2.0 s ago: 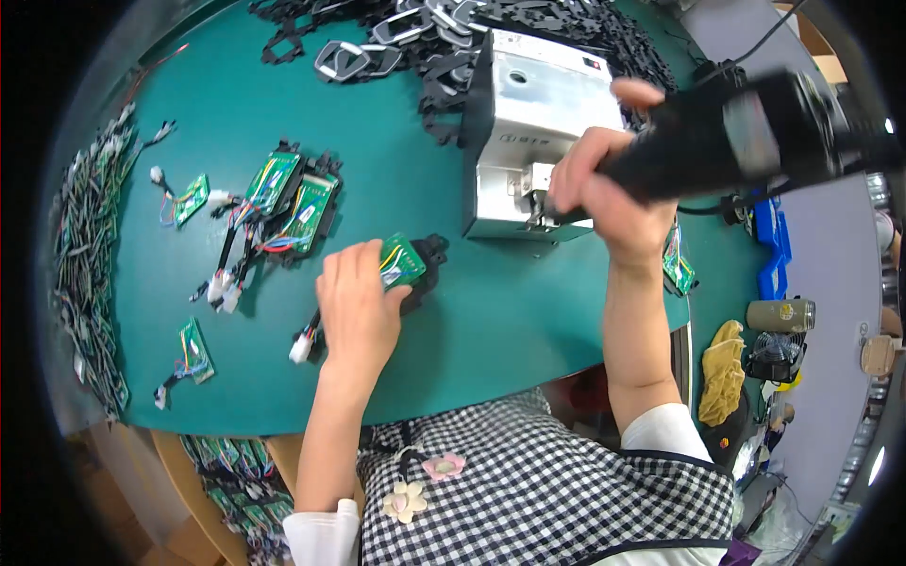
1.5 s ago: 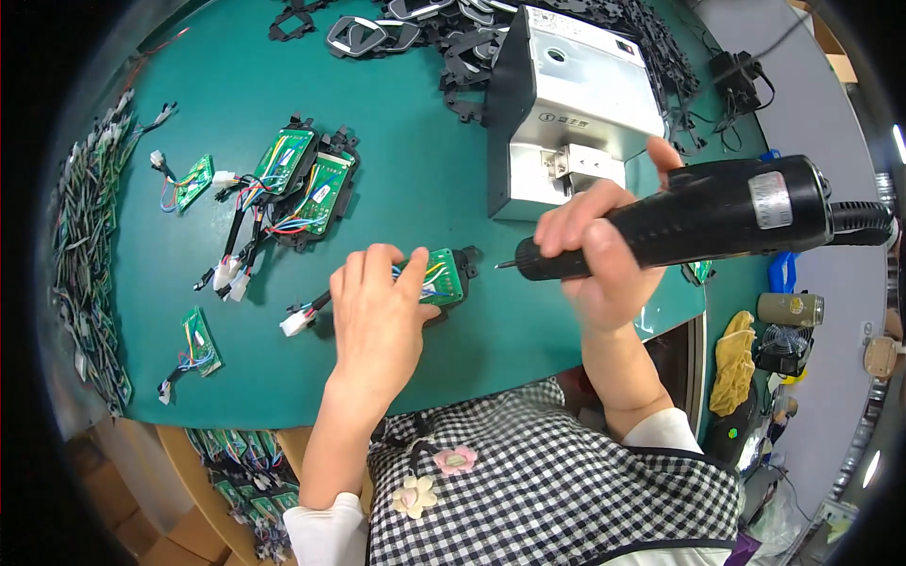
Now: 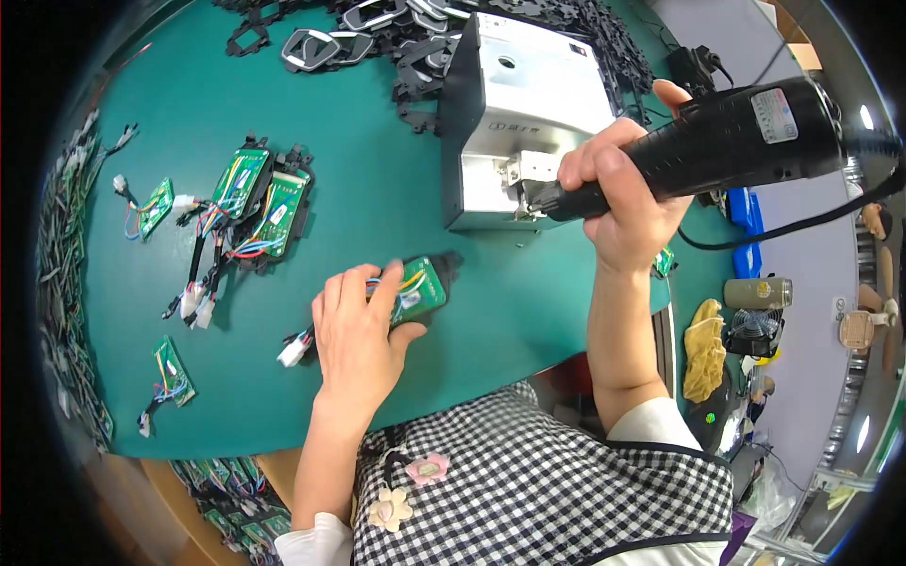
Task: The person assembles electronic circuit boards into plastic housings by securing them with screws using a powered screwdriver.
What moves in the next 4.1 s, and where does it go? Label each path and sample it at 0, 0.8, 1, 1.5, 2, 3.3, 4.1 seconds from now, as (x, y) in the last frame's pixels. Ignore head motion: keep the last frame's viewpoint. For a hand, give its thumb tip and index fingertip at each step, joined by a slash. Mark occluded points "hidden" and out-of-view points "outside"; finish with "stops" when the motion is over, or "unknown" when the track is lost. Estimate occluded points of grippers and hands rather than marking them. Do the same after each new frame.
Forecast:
black electric screwdriver: (701, 149) (564, 227) (693, 225) (644, 211) (491, 144) (539, 242) (619, 255)
green circuit board in black housing: (413, 289) (402, 288) (421, 287) (428, 285) (414, 294) (420, 281) (137, 227)
left hand: (403, 329)/(390, 278) (406, 329)/(389, 278) (405, 318)/(407, 265) (415, 313)/(419, 277) (419, 312)/(425, 291) (423, 311)/(416, 249) (239, 213)/(200, 175)
right hand: (604, 159)/(658, 91) (443, 270)/(470, 165) (613, 216)/(678, 131) (557, 215)/(629, 113) (373, 245)/(384, 151) (421, 289)/(477, 170) (550, 274)/(596, 171)

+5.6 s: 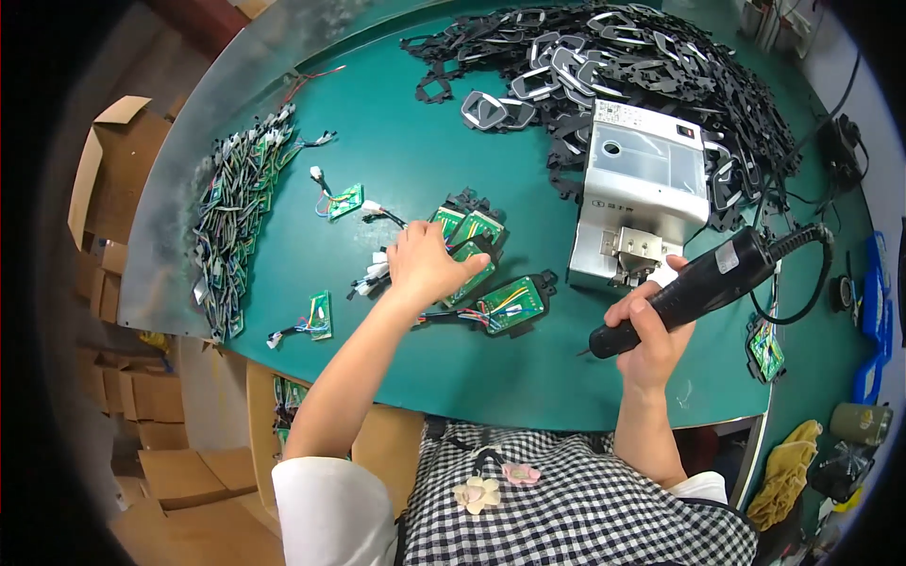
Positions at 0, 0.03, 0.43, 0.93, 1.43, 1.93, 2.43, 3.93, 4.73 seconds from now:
black electric screwdriver: (687, 294) (688, 293) (691, 284) (692, 280) (686, 274) (687, 277) (683, 283) (590, 286) (605, 292)
green circuit board in black housing: (467, 269) (468, 269) (477, 242) (504, 275) (505, 289) (504, 299) (504, 299) (504, 299) (423, 297)
stack of circuit boards in black housings: (464, 229) (464, 229) (464, 229) (464, 229) (464, 229) (471, 243) (477, 246) (370, 231) (291, 269)
left hand: (478, 266)/(436, 230) (480, 269)/(439, 230) (491, 264)/(453, 235) (518, 293)/(484, 257) (506, 311)/(482, 262) (480, 280)/(441, 245) (485, 288)/(437, 237) (378, 264)/(361, 218) (310, 279)/(296, 250)
right hand: (637, 300)/(666, 258) (637, 300)/(666, 257) (638, 293)/(668, 251) (640, 290)/(669, 251) (631, 291)/(665, 250) (633, 289)/(664, 251) (630, 293)/(659, 252) (587, 338)/(597, 267) (448, 301)/(412, 289)

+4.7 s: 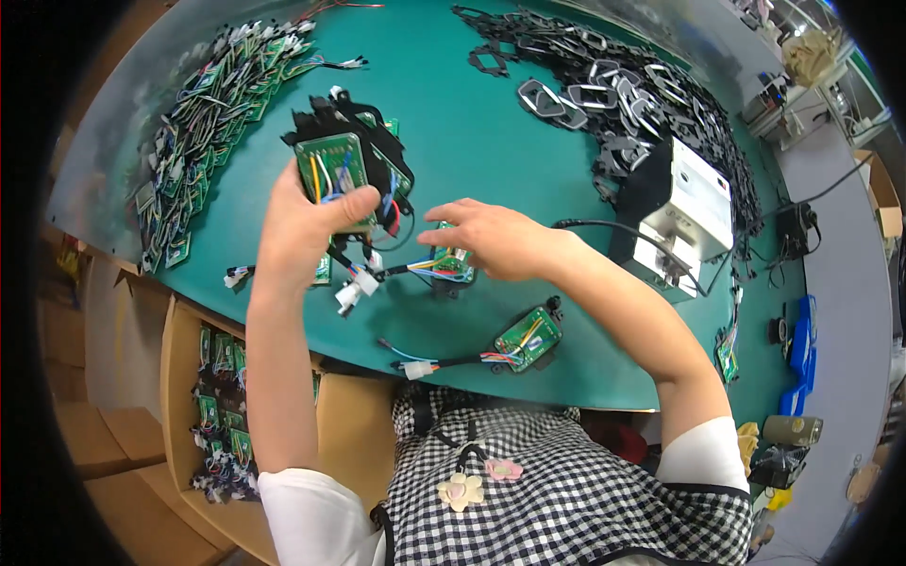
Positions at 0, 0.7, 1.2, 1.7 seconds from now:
green circuit board in black housing: (528, 338) (522, 356) (511, 247) (518, 265)
green circuit board in black housing: (453, 258) (525, 332) (521, 239) (517, 252)
stack of circuit boards in black housings: (344, 173) (220, 145) (511, 323) (485, 284)
left hand: (377, 193)/(350, 154) (222, 149)/(224, 131) (484, 347)/(507, 295) (486, 306)/(499, 236)
right hand: (479, 267)/(444, 246) (549, 355)/(523, 302) (528, 277)/(531, 227) (521, 248)/(519, 231)

